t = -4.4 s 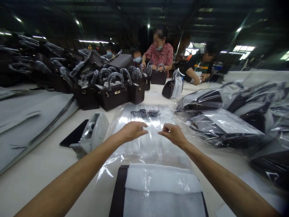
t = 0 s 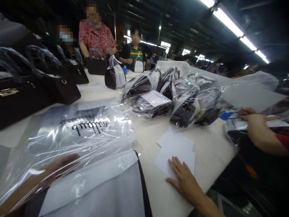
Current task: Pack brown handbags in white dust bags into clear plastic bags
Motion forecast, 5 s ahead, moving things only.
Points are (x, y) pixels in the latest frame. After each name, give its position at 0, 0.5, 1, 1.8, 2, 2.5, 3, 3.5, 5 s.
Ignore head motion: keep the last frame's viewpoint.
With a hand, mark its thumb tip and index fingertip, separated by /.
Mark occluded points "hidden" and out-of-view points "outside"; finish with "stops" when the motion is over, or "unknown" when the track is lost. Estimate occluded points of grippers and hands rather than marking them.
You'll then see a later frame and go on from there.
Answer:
clear plastic bag with black lettering: hidden hidden (61, 157) (66, 147) (62, 147) (76, 141) (72, 144) (73, 144) (63, 147)
white paper sheet: (175, 160) (177, 164) (159, 186) outside stops
right hand: (168, 178)/(169, 161) (173, 165)/(160, 151) (152, 160)/(152, 152) (111, 135)/(111, 135) (93, 144)/(93, 122) (122, 118)/(120, 115) (101, 111)/(100, 113) (114, 121)/(116, 119) (98, 132)/(82, 120)

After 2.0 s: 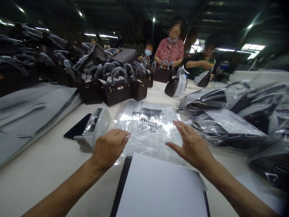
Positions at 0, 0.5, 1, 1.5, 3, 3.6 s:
left hand: (130, 136)/(129, 136) (125, 134)/(126, 133) (133, 133)/(133, 134) (120, 126)/(119, 125) (137, 133)/(139, 130) (128, 141)/(132, 136)
right hand: (167, 142)/(171, 123) (190, 129)/(187, 125) (175, 115)/(171, 116) (180, 128)/(182, 127) (168, 133)/(161, 118) (176, 133)/(175, 133)

